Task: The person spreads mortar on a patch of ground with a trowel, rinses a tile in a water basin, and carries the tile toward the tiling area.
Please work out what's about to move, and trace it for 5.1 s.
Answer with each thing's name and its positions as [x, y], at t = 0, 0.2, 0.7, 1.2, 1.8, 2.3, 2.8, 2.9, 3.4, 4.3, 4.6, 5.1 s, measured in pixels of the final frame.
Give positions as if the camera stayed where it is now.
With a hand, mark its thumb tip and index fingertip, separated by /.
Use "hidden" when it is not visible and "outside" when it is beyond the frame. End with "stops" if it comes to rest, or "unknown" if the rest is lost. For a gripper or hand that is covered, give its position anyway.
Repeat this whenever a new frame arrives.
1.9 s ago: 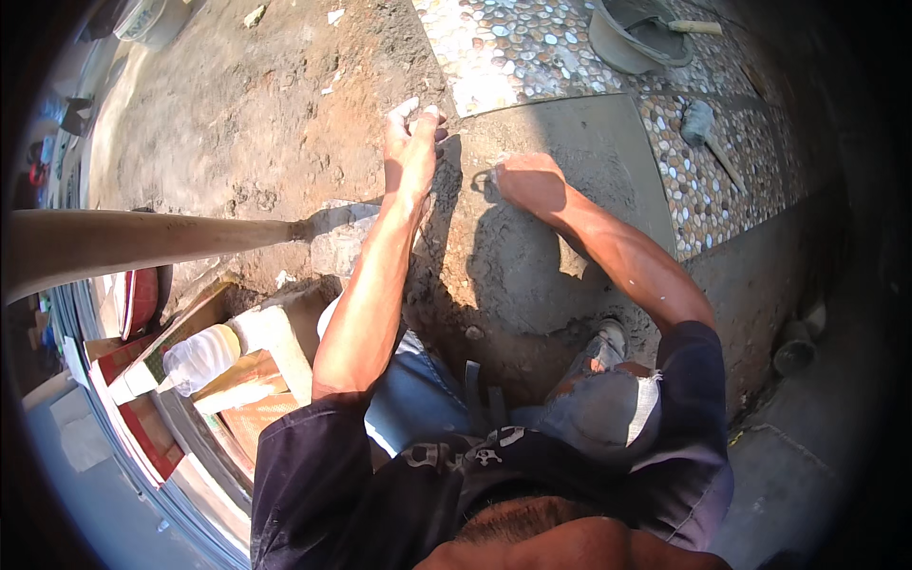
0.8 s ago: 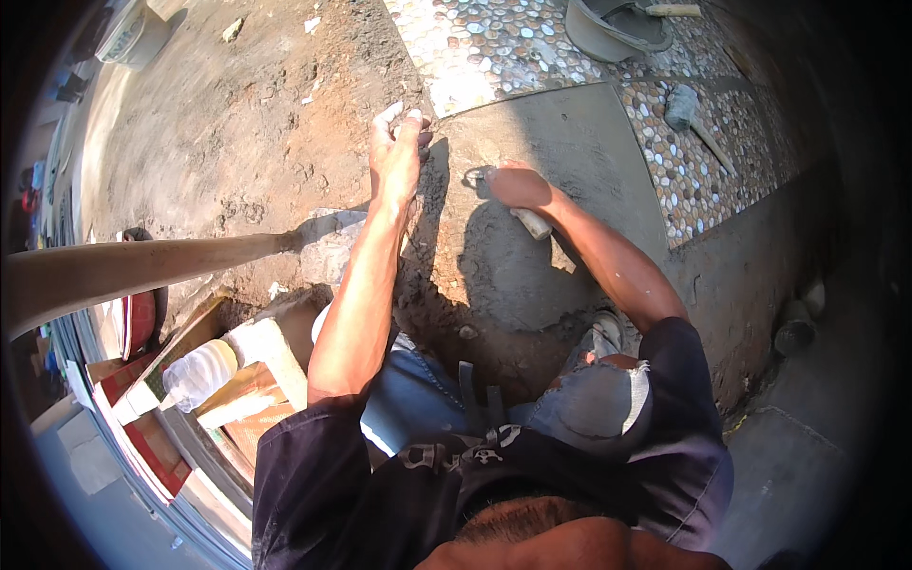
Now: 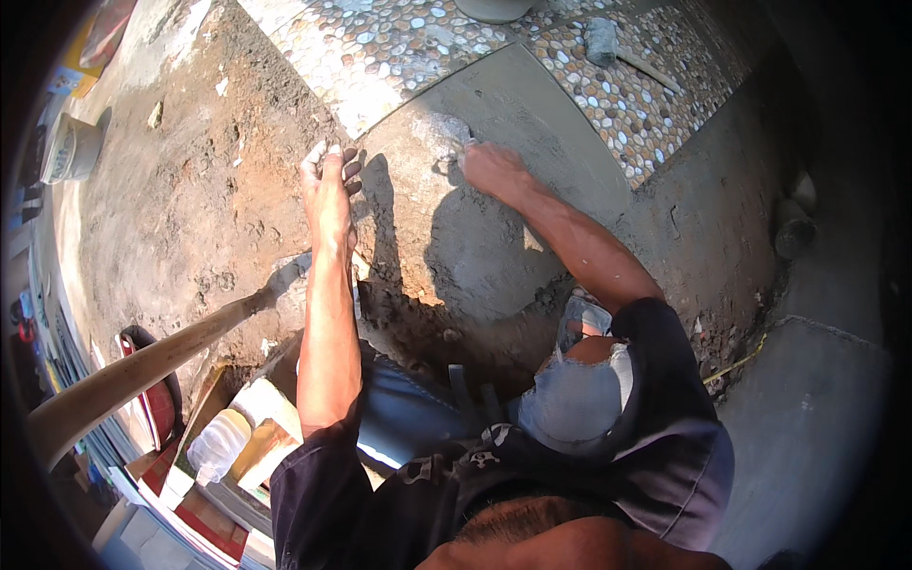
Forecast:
wooden-handled metal trowel: [457, 147] [505, 129] [494, 198] [506, 240] [517, 274] [519, 279] [543, 259] [532, 273] [532, 270] [676, 271] stops
left hand: [334, 150]/[329, 145] [332, 148]/[327, 143] [344, 144]/[338, 140] [362, 137]/[356, 132] [366, 137]/[360, 133] [373, 135]/[366, 132] [365, 136]/[358, 133] [367, 136]/[359, 134] [372, 136]/[369, 132] [424, 148]/[421, 148] [452, 199]/[437, 177] [524, 367]/[496, 357]
right hand: [469, 164]/[475, 164] [510, 138]/[519, 143] [512, 207]/[520, 206] [513, 249]/[517, 244] [535, 283]/[542, 278] [539, 290]/[549, 280] [563, 278]/[573, 273] [555, 283]/[567, 277] [556, 281]/[565, 269] [660, 257]/[656, 253] [597, 239]/[586, 234] [683, 293]/[678, 291]

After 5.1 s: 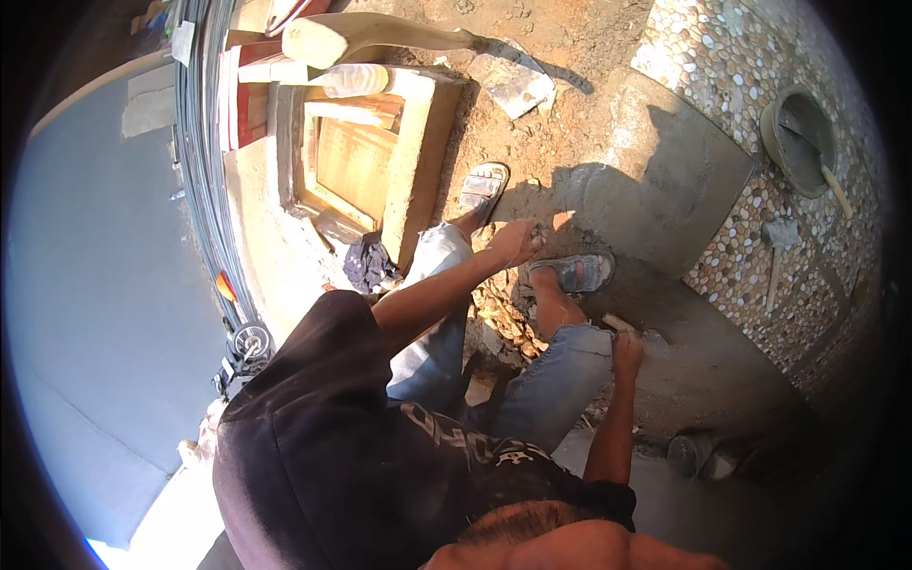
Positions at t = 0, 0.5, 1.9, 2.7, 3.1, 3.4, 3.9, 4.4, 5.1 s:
square terracotta-backed tile: [353, 168] [353, 168] [382, 168] [323, 176] [315, 206] [342, 230] [388, 253] [449, 207] [433, 187]
left hand: [541, 241]/[537, 222] [380, 281]/[375, 279] [394, 185]/[403, 179] [329, 210]/[335, 206] [306, 258]/[314, 251] [304, 296]/[317, 286] [336, 306]/[346, 297] [424, 237]/[427, 225] [413, 203]/[405, 203]
right hand: [622, 335]/[622, 333] [613, 273]/[615, 263] [414, 132]/[426, 125] [329, 156]/[341, 145] [327, 200]/[338, 197] [374, 276]/[389, 271] [432, 363]/[429, 359] [462, 339]/[477, 332] [639, 430]/[637, 424]

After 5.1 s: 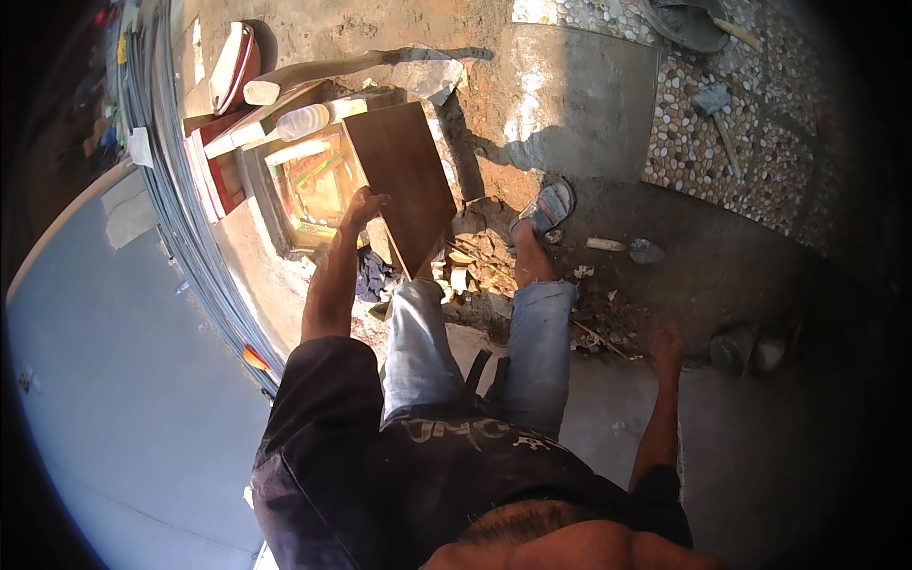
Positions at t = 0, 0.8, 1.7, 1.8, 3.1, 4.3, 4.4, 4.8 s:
square terracotta-backed tile: [403, 182] [394, 184] [379, 179] [379, 177] [393, 193] stops
left hand: [388, 197]/[382, 201] [375, 207]/[371, 208] [348, 204]/[334, 196] [347, 208]/[331, 200] [195, 248]/[193, 189] [388, 289]/[381, 269] [388, 293]/[384, 277] [719, 197]/[710, 161]
right hand: [662, 330]/[660, 327] [627, 389]/[627, 385] [585, 367]/[584, 364] [585, 370]/[585, 367] [710, 488]/[718, 474] [533, 403]/[529, 397] [529, 409]/[524, 403] [654, 439]/[655, 431]

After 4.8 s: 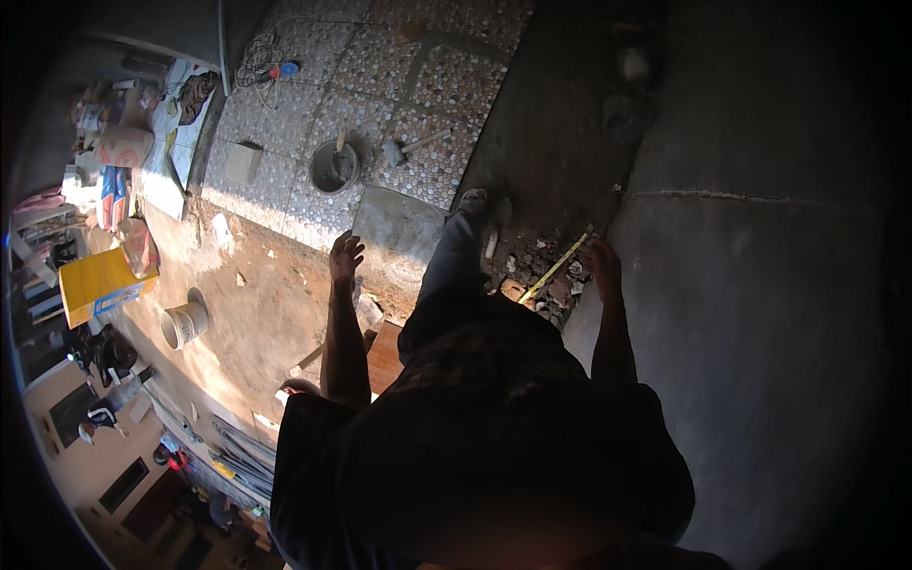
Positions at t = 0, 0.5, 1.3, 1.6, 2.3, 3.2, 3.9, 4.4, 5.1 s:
left hand: [355, 243]/[354, 235] [428, 217]/[423, 218] [471, 138]/[466, 143] [491, 99]/[486, 105] [534, 222]/[526, 233] [558, 166]/[556, 179] [538, 132]/[530, 143] [596, 169]/[594, 176] [585, 159]/[583, 168]
right hand: [590, 249]/[589, 246] [605, 296]/[602, 298] [621, 226]/[621, 230] [698, 39]/[692, 39] [591, 27]/[586, 31] [542, 3]/[536, 7] [519, 5]/[510, 8] [563, 23]/[558, 27] [549, 20]/[544, 23]

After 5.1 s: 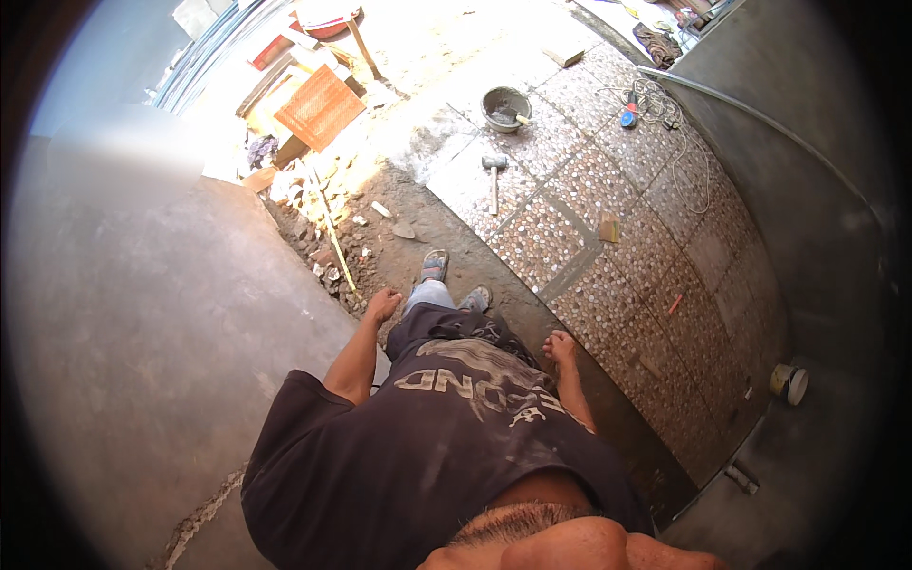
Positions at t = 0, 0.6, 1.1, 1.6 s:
left hand: [401, 295]/[396, 293] [412, 281]/[409, 279] [388, 306]/[386, 306] [362, 293]/[362, 295]
right hand: [551, 336]/[551, 331] [557, 326]/[557, 320] [544, 339]/[543, 334] [538, 298]/[537, 293]

